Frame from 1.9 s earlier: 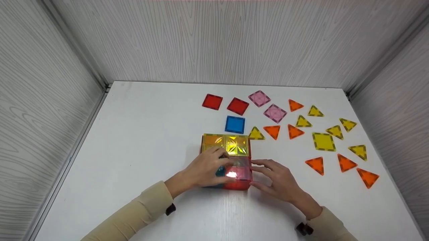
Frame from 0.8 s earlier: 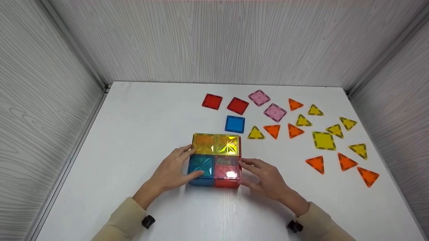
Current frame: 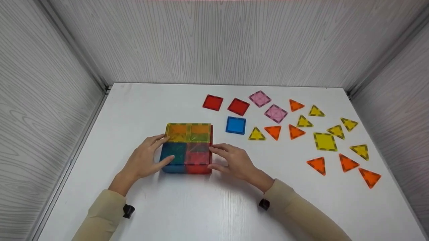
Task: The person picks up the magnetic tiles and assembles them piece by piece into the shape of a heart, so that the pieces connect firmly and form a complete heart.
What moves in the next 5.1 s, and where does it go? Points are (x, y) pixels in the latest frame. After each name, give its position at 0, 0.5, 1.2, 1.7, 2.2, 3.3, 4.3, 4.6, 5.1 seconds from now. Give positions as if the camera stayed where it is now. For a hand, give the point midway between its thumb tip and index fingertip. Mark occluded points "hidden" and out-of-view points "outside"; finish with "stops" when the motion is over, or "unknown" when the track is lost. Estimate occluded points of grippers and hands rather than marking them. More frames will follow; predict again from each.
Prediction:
multicolored magnetic tile box: (187, 148) (174, 138) (170, 136) (156, 130) stops
yellow triangle tile: (257, 135) (257, 135) (257, 135) (257, 135) (257, 135) (257, 135) (255, 140) (249, 148) (227, 154)
left hand: (169, 144) (155, 134) (155, 140) (140, 134) (155, 136) stops
right hand: (206, 154) (192, 143) (187, 141) (171, 135) (171, 137) (243, 134) (252, 139) (245, 147) (225, 153)

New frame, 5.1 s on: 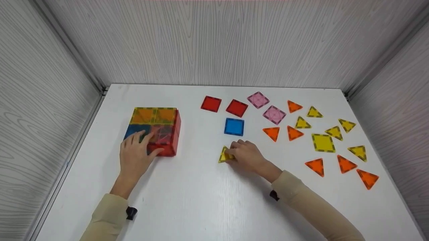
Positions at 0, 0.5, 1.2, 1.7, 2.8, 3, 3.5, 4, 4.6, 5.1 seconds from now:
yellow triangle tile: (226, 156) (214, 156) (214, 156) (215, 155) (216, 156) (217, 156) stops
orange triangle tile: (272, 133) (272, 133) (272, 133) (272, 133) (254, 147) (244, 150) (229, 153) stops
left hand: (156, 138) (155, 139) (196, 147) (211, 150) (215, 152) (216, 152) stops
right hand: (224, 154) (212, 154) (253, 138) (271, 132) (249, 147) (240, 150) (226, 153) (231, 148) (285, 133) (288, 131)

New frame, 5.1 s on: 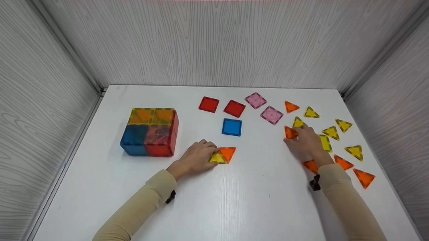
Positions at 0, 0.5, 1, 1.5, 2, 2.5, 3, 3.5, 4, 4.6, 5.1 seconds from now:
yellow triangle tile: (218, 157) (218, 158) (218, 158) (218, 157) (217, 157) (212, 155) (204, 146) (200, 141) stops
orange triangle tile: (228, 153) (228, 153) (228, 153) (228, 153) (227, 152) (222, 151) (214, 144) (209, 139) stops
orange triangle tile: (290, 133) (268, 145) (249, 155) (240, 156) (236, 156) (231, 155) (222, 146) (218, 141) stops
left hand: (216, 154) (216, 154) (216, 154) (216, 154) (217, 154) (214, 149) (204, 140) (199, 135) (198, 135) (196, 133) (194, 133)
right hand: (286, 131) (264, 144) (244, 154) (232, 154) (231, 153) (228, 149) (220, 142) (215, 137) (215, 137) (268, 145) (307, 159)

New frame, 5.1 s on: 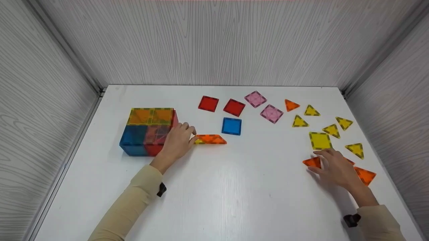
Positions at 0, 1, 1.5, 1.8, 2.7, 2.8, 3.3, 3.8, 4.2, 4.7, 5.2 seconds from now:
orange triangle tile: (313, 163) (286, 159) (238, 163) (223, 166) (216, 167) stops
yellow triangle tile: (299, 122) (299, 122) (299, 122) (299, 122) (299, 122) (299, 122) (299, 122) (299, 122) (298, 122) (281, 133) (242, 156)
left hand: (194, 133) (194, 133) (194, 133) (194, 133) (194, 134) (194, 134) (195, 135) (210, 160) (217, 164) stops
right hand: (308, 158) (283, 156) (235, 160) (220, 162) (215, 163) (220, 161) (267, 132) (293, 120) (291, 119) (273, 131) (237, 157)

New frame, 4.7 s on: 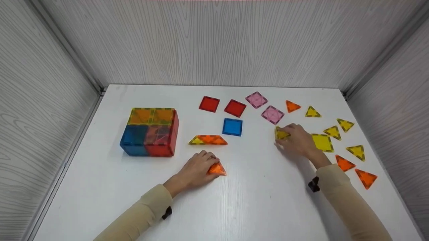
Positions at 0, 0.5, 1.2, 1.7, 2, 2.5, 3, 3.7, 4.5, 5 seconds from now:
yellow triangle tile: (282, 134) (243, 157) (227, 164) stops
orange triangle tile: (292, 106) (292, 106) (292, 106) (292, 106) (292, 106) (292, 106) (292, 111) (292, 120) (293, 125) (282, 138)
right hand: (274, 132) (238, 158) (221, 165) (256, 133) (275, 119) (282, 113) (283, 118) (286, 121) (286, 123) (276, 137)

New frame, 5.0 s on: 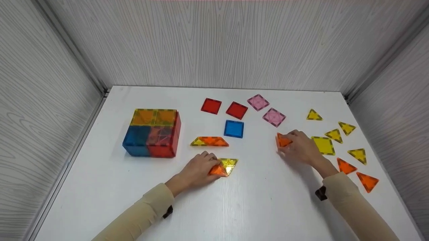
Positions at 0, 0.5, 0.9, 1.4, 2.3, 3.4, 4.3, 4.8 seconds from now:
orange triangle tile: (218, 170) (218, 170) (218, 171) (218, 170) (219, 170) (206, 160) (202, 157) (201, 157)
yellow triangle tile: (229, 165) (229, 165) (229, 165) (229, 165) (229, 165) (216, 157) (211, 154) (211, 154)
orange triangle tile: (283, 141) (258, 160) (248, 167) (243, 169) (238, 170) (224, 161) (220, 157) (222, 157)
right hand: (277, 140) (252, 160) (242, 166) (236, 167) (233, 165) (222, 155) (218, 152) (252, 151)

